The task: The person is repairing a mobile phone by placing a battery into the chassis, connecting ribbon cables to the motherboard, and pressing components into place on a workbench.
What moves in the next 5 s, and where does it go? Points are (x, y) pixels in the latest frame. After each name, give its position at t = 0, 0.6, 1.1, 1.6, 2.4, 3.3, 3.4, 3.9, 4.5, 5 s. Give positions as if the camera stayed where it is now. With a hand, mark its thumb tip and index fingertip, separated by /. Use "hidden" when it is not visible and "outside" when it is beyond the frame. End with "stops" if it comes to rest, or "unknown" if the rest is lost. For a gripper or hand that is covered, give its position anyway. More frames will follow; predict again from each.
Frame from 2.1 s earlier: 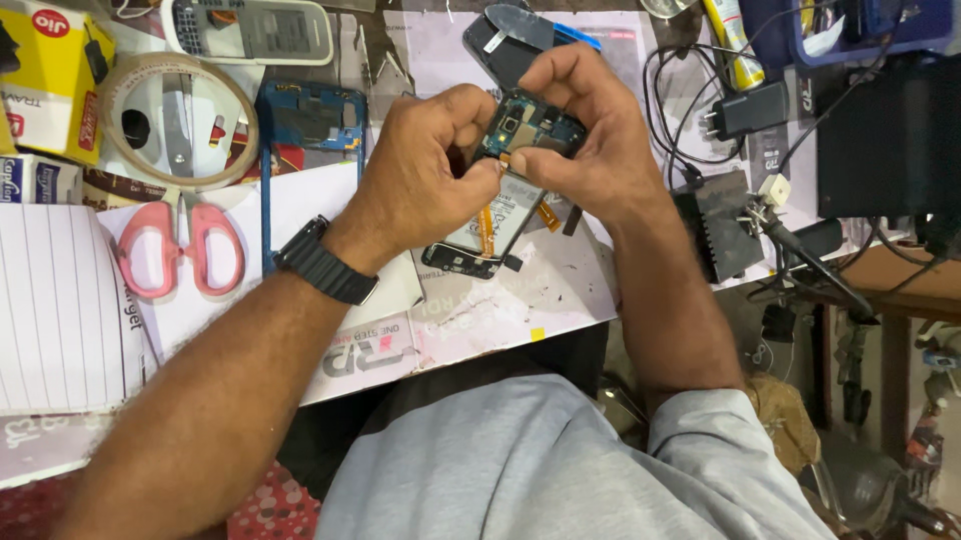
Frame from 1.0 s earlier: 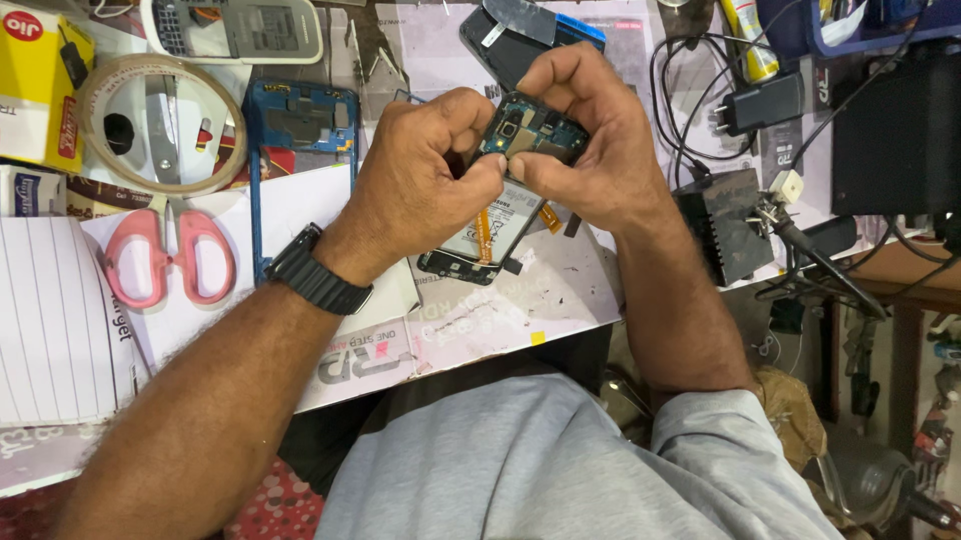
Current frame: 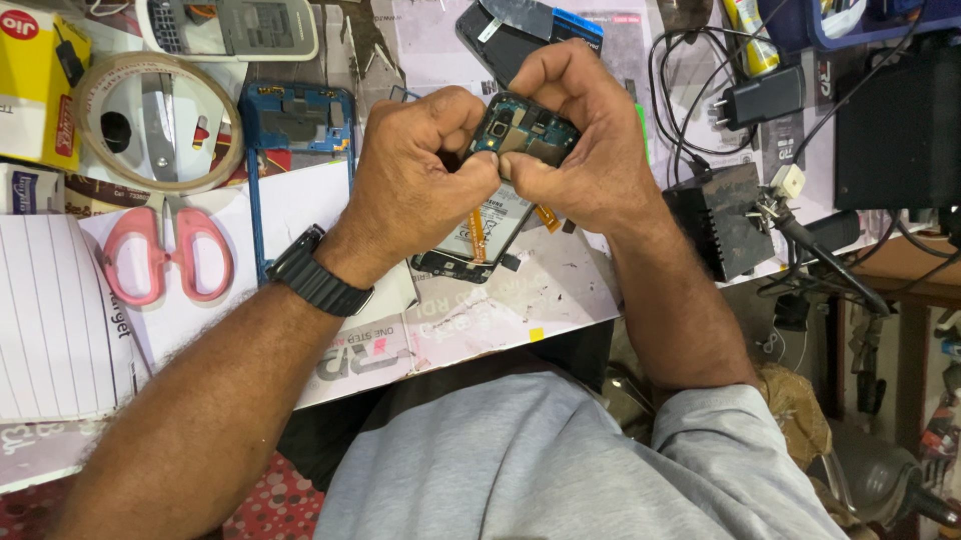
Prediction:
opened smartphone chassis with battery and motherboard: (497, 187) (503, 182) (502, 185) (502, 186) (503, 188) (507, 185) (507, 186) (507, 186) (507, 182) (499, 157)
left hand: (489, 153)/(479, 154) (487, 160)/(480, 147) (488, 162)/(479, 155) (484, 154)/(466, 161) (493, 173)/(486, 159) (496, 186)/(499, 135) (498, 181)/(502, 134) (499, 184)/(503, 137) (498, 176)/(495, 137) (493, 147)/(491, 97)
right hand: (512, 158)/(525, 95) (513, 151)/(530, 87) (510, 155)/(527, 87) (512, 158)/(527, 97) (516, 163)/(527, 90) (520, 185)/(529, 85) (518, 187)/(522, 79) (522, 168)/(524, 89) (513, 167)/(540, 87) (516, 149)/(538, 116)

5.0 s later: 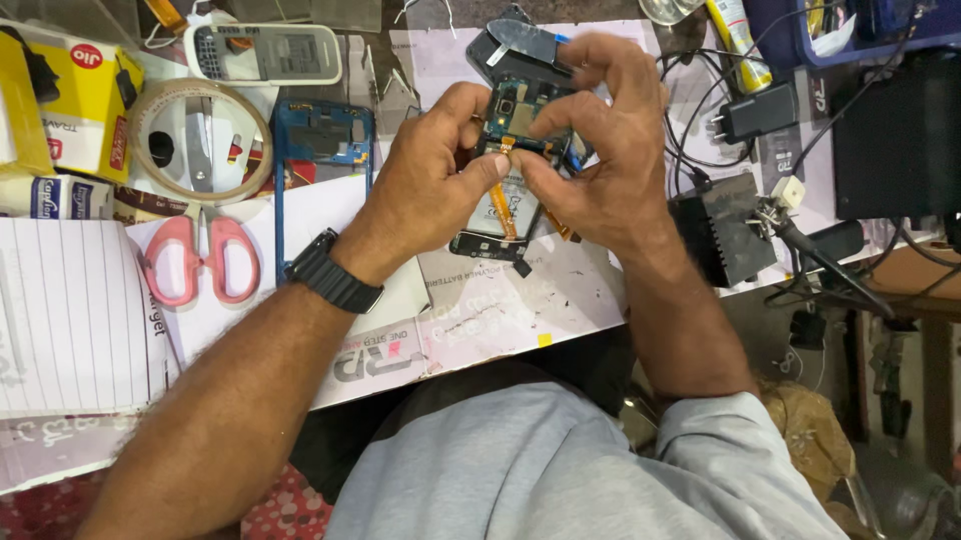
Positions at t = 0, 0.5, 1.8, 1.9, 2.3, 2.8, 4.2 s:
left hand: (504, 161)/(503, 116) (497, 185)/(500, 121) (494, 145)/(491, 137) (494, 145)/(488, 135) (494, 145)/(490, 137) (492, 147)/(490, 139) (499, 170)/(497, 142)
right hand: (526, 163)/(546, 133) (530, 155)/(552, 118) (509, 148)/(540, 103) (509, 149)/(539, 100) (510, 147)/(536, 95) (509, 150)/(536, 101) (514, 161)/(544, 121)

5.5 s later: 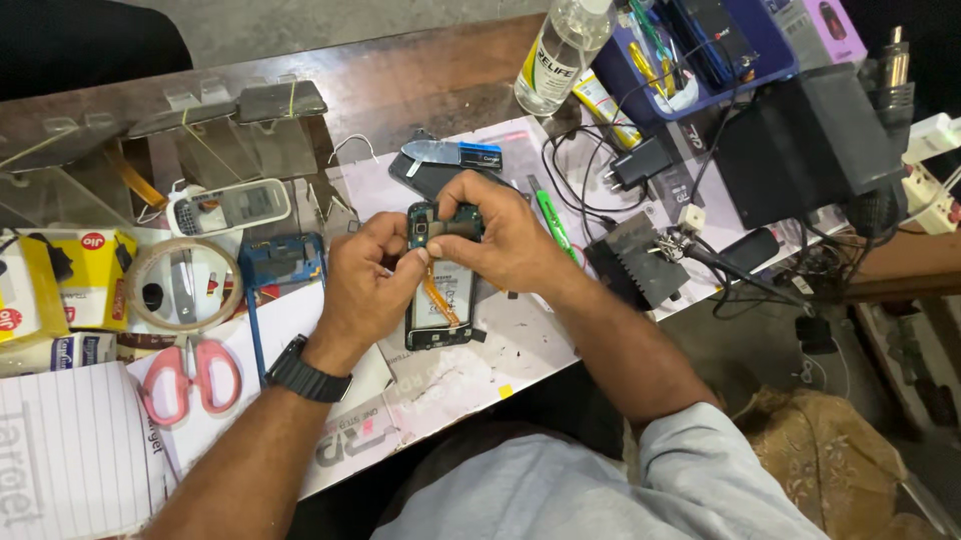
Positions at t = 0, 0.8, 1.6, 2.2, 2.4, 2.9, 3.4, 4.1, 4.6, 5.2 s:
opened smartphone chassis with battery and motherboard: (443, 276) (445, 241) (446, 244) (446, 245) stops
left hand: (425, 252)/(421, 236) (426, 216)/(422, 203) (423, 218)/(419, 209) (425, 219)/(418, 213) (427, 220)/(418, 213) (430, 222)/(421, 214) (430, 223)/(419, 215) (429, 223)/(425, 214) (426, 242)/(436, 212) (440, 238)/(433, 218)
right hand: (434, 251)/(448, 217) (438, 215)/(458, 182) (446, 222)/(458, 191) (452, 222)/(461, 195) (453, 226)/(462, 196) (445, 224)/(463, 195) (447, 224)/(462, 198) (444, 228)/(460, 198) (463, 233)/(479, 206) (456, 236)/(470, 203)

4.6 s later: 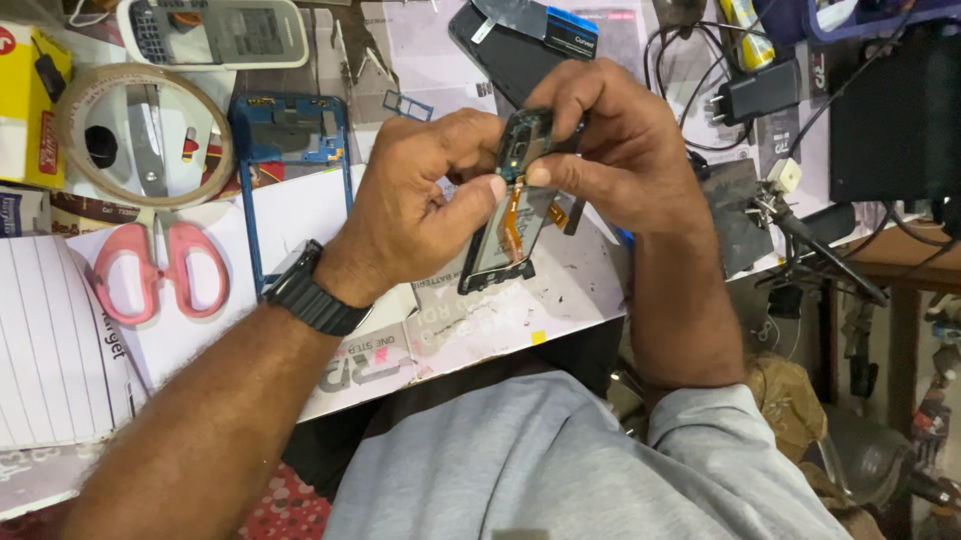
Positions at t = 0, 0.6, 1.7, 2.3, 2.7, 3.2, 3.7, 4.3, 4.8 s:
opened smartphone chassis with battery and motherboard: (514, 199) (513, 196) (515, 194) (508, 193) (516, 192) (488, 176) (473, 156) (460, 156) (462, 155)
orange ribbon cable with small blue circuit board: (557, 213) (557, 213) (557, 213) (557, 213) (557, 213) (557, 213) (528, 192) (513, 186) (508, 178)
left hand: (494, 181)/(514, 142) (508, 178)/(504, 150) (499, 166)/(494, 148) (492, 156)/(490, 147) (497, 161)/(497, 149) (476, 158)/(474, 130) (452, 126)/(467, 84) (440, 117)/(444, 110) (441, 115)/(436, 134)
right hand: (536, 173)/(565, 140) (527, 176)/(554, 135) (514, 173)/(545, 135) (506, 166)/(537, 116) (524, 147)/(541, 115) (598, 78)/(622, 84) (523, 204)/(530, 176) (516, 186)/(524, 160) (519, 178)/(522, 154)

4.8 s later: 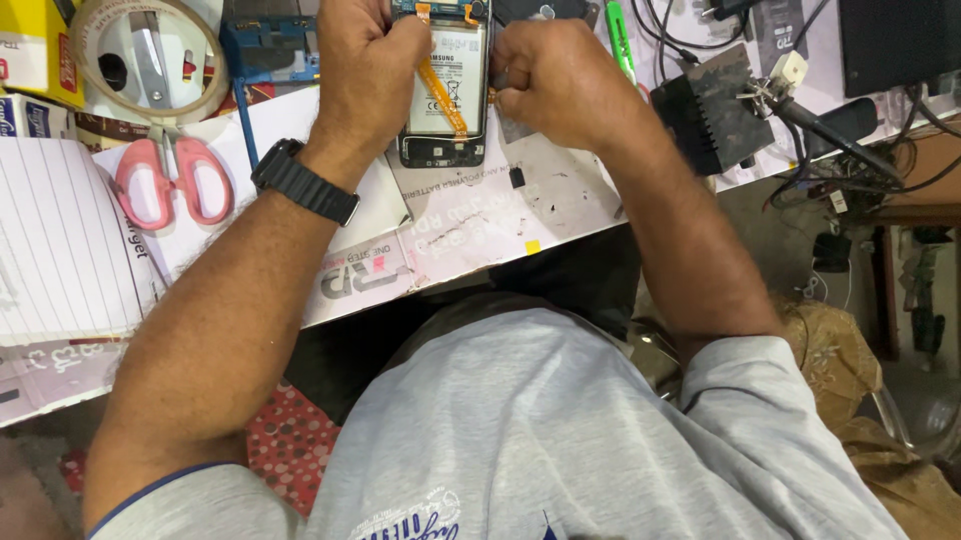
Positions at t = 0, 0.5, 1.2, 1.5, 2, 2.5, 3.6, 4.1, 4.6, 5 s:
opened smartphone chassis with battery and motherboard: (444, 69) (433, 63) (417, 50) (416, 48) (421, 47) (440, 57) (447, 71) (449, 70) stops
orange ribbon cable with small blue circuit board: (494, 96) (491, 91) (479, 84) (492, 79) (505, 69) (495, 92) (498, 113) (489, 102) (473, 98) (470, 62)
left hand: (421, 30)/(418, 49) (406, 17)/(408, 19) (390, 5)/outside (386, 3)/outside (393, 4)/outside (415, 25)/(413, 33) (428, 28)/(427, 43) (431, 23)/(429, 38) (442, 34)/(434, 43) (439, 31)/(435, 33)
right hand: (507, 99)/(506, 74) (509, 98)/(503, 67) (482, 97)/(484, 77) (477, 92)/(481, 69) (545, 58)/(524, 63) (504, 98)/(484, 83) (520, 119)/(480, 102) (509, 124)/(482, 116) (492, 81)/(475, 73) (462, 21)/outside

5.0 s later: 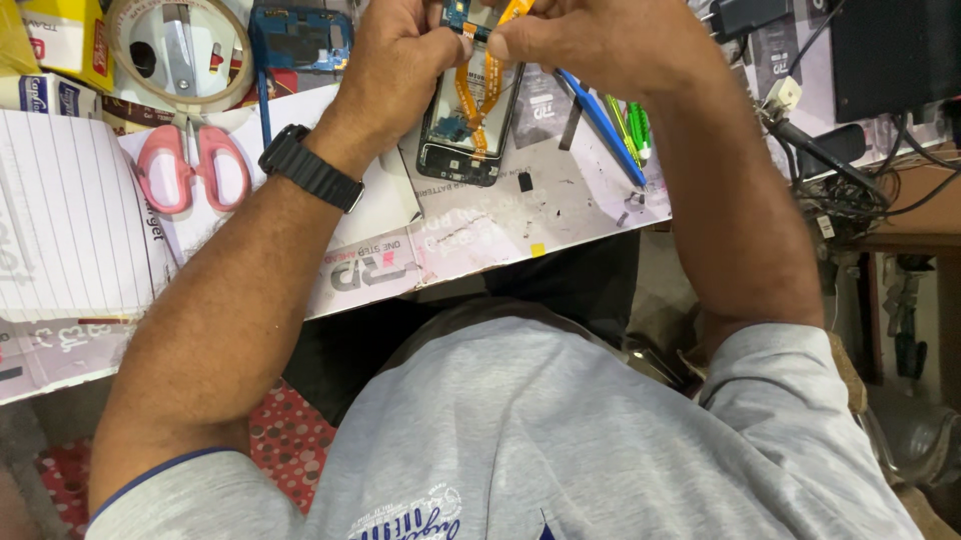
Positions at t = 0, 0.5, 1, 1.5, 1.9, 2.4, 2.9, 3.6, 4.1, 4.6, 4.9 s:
opened smartphone chassis with battery and motherboard: (475, 83) (480, 86) (483, 84) (481, 86) (484, 59) (484, 19) (484, 11) outside outside outside outside
orange ribbon cable with small blue circuit board: (493, 72) (487, 72) (502, 93) (500, 94) (510, 66) (512, 13) (516, 3) (494, 7) (496, 1) outside outside
left hand: (461, 46)/(458, 47) (468, 48)/(451, 54) (466, 53)/(481, 17) (470, 56)/(484, 28) (468, 37)/outside (466, 7)/outside outside (463, 1)/outside (463, 4)/outside outside outside
right hand: (486, 36)/(491, 16) (488, 27)/(494, 24) (556, 33)/(560, 8) (558, 258)/(578, 246) (499, 142)/(545, 93) (472, 128)/(525, 61) (474, 106)/(530, 52) (495, 120)/(539, 45) (496, 115)/(543, 45) stops

